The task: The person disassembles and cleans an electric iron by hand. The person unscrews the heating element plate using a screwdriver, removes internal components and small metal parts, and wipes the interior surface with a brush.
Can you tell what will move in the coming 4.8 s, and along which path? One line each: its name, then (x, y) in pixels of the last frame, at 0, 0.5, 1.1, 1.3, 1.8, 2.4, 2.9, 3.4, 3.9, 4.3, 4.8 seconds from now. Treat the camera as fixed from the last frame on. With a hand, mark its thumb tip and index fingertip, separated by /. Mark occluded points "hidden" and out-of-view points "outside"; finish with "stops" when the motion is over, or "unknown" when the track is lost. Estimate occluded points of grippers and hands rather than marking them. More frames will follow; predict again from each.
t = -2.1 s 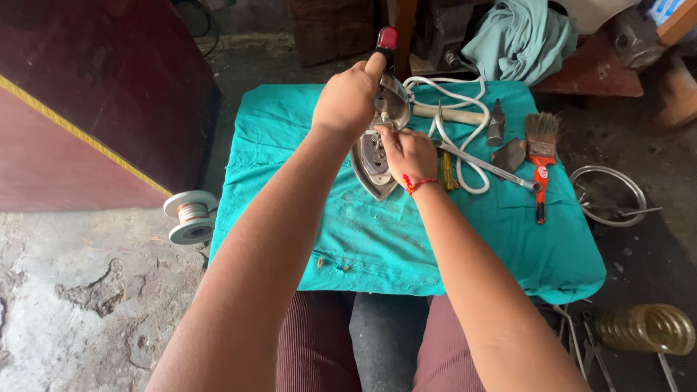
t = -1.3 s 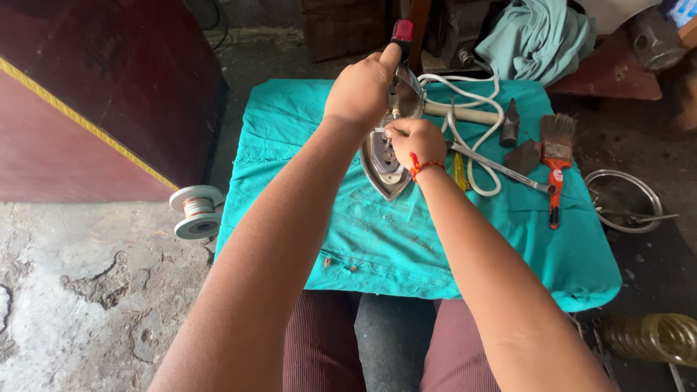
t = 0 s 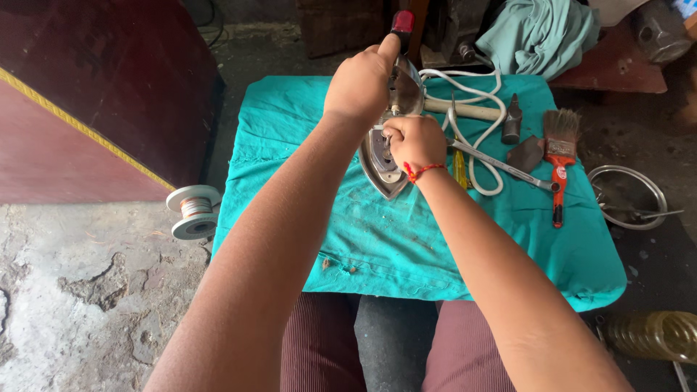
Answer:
chrome iron cover with black and red handle: (400, 83) (400, 85) (401, 88) (401, 87) (401, 93) (402, 92) (394, 100) (395, 109) (388, 123) stops
left hand: (373, 76)/(388, 53) (372, 79)/(389, 55) (375, 79)/(389, 54) (375, 80)/(388, 57) (375, 84)/(387, 61) (376, 89)/(387, 66) (381, 133)/(374, 81) (374, 125)/(375, 96) (376, 137)/(349, 134) (383, 155)/(361, 149) (382, 151)/(366, 146)
right hand: (387, 127)/(385, 128) (387, 136)/(385, 131) (420, 139)/(421, 131) (466, 164)/(464, 154) (439, 162)/(438, 150) (394, 157)/(398, 147) (396, 158)/(397, 148) (397, 158)/(398, 148) (402, 156)/(401, 148) (402, 149)/(405, 149) (406, 149)/(403, 149)

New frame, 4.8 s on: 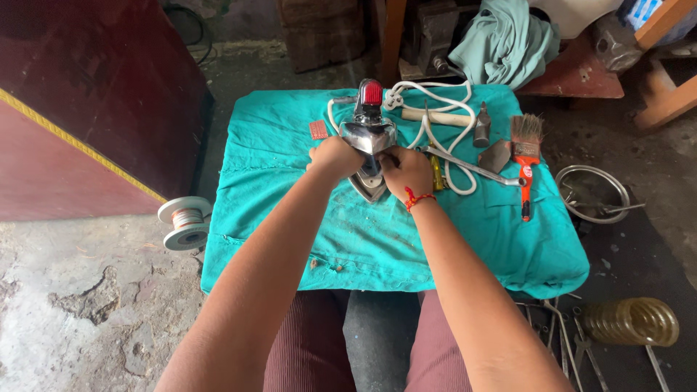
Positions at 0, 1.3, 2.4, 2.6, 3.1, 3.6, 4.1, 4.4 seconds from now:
left hand: (361, 158)/(347, 154) (368, 176)/(359, 150) (365, 179)/(356, 148) stops
right hand: (383, 155)/(380, 156) (368, 171)/(374, 155) (369, 168)/(378, 162) (373, 169)/(384, 164) (370, 170)/(381, 163) (366, 175)/(382, 167) (433, 178)/(438, 160) (456, 187)/(459, 174)

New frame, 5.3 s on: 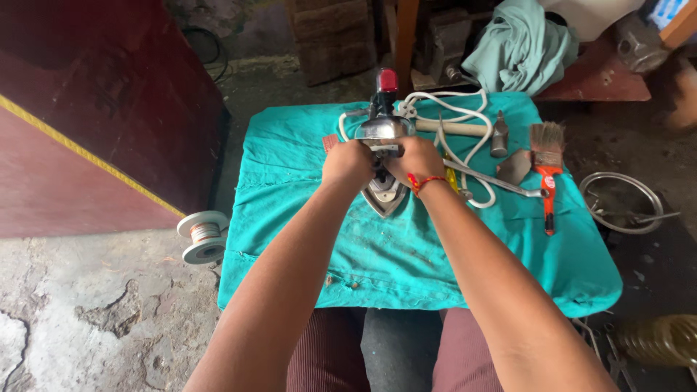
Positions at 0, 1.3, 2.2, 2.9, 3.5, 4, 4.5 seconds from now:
chrome iron cover with black and red handle: (386, 123) (382, 124) (382, 136) (377, 138) (378, 134) (379, 139) (386, 89)
left hand: (368, 171)/(367, 164) (371, 181)/(363, 158) (372, 179)/(369, 161) (361, 173)/(355, 164) (369, 185)/(358, 164) (383, 188)/(359, 169) (380, 98)/(369, 100)
right hand: (387, 161)/(385, 146) (389, 153)/(390, 145) (392, 191)/(396, 170) (394, 187)/(396, 181) (394, 189)/(393, 187) (395, 186)/(394, 183) (424, 177)/(423, 166)

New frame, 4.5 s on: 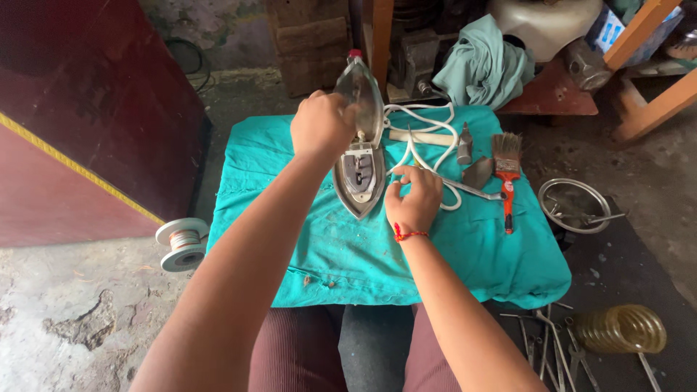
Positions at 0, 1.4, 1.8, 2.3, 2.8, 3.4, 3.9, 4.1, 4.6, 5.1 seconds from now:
yellow-handled screwdriver: hidden (434, 214) (426, 159) (428, 176) (417, 181) (412, 178) (409, 176) (408, 175) (407, 175) (409, 182)
silver ring spanner: (462, 187) (454, 201) (453, 195) (453, 186) stops
left hand: (355, 108)/(345, 110) (345, 194)/(341, 182) (349, 195)/(339, 183) (353, 196)/(339, 177) (375, 210)/(333, 168) stops
right hand: (398, 182)/(396, 172) (453, 212)/(444, 191) (438, 167)/(432, 150) (447, 188)/(442, 167) (429, 188)/(430, 174) (427, 180)/(432, 169) (424, 178)/(431, 170) (423, 175)/(428, 168) (424, 176)/(430, 168) (433, 181)/(435, 174)

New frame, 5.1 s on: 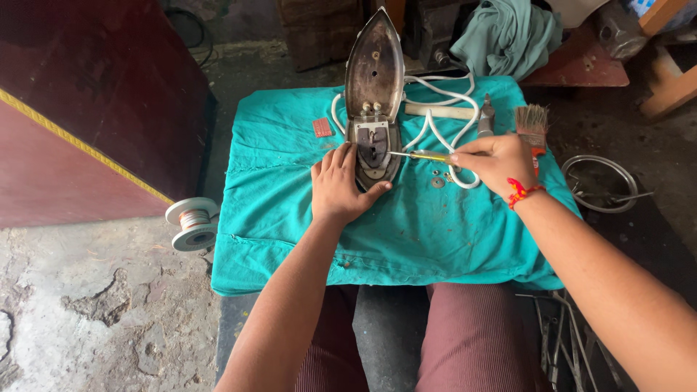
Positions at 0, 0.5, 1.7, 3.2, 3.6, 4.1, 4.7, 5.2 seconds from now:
yellow-handled screwdriver: (444, 158) (447, 166) (511, 177) stops
left hand: (392, 186)/(350, 143) (392, 187)/(351, 144) (385, 182)/(364, 161) (364, 178)/(365, 163) (364, 173)/(357, 157) stops
right hand: (456, 159)/(458, 151) (459, 166)/(459, 162) (423, 173)/(421, 167) (386, 176)/(383, 170) (407, 161)/(404, 157) (399, 166)/(396, 158) stops

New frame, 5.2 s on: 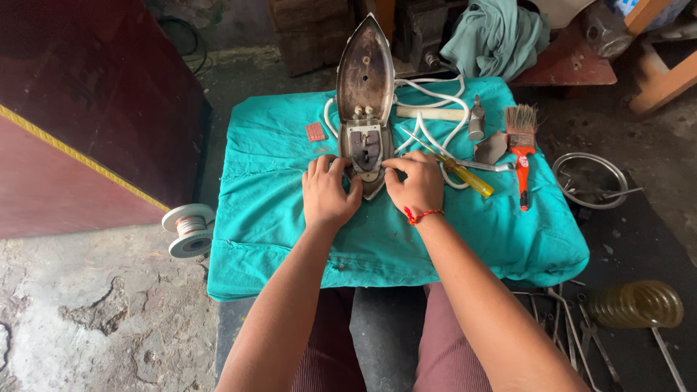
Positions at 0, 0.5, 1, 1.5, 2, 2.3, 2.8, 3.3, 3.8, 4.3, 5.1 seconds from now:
left hand: (357, 179)/(348, 165) (358, 179)/(348, 165) (358, 179)/(349, 165) (325, 166)/(321, 156) (345, 176)/(346, 166) (348, 177)/(349, 166) (349, 176)/(350, 166) (348, 175)/(348, 163) stops
right hand: (389, 169)/(385, 164) (389, 169)/(385, 164) (391, 167)/(387, 162) (454, 157)/(453, 157) (380, 230)/(380, 226) (377, 216)/(375, 203) (365, 199)/(362, 184) (367, 195)/(367, 185) (364, 192)/(379, 167) (366, 190)/(381, 164) (377, 183)/(385, 167)

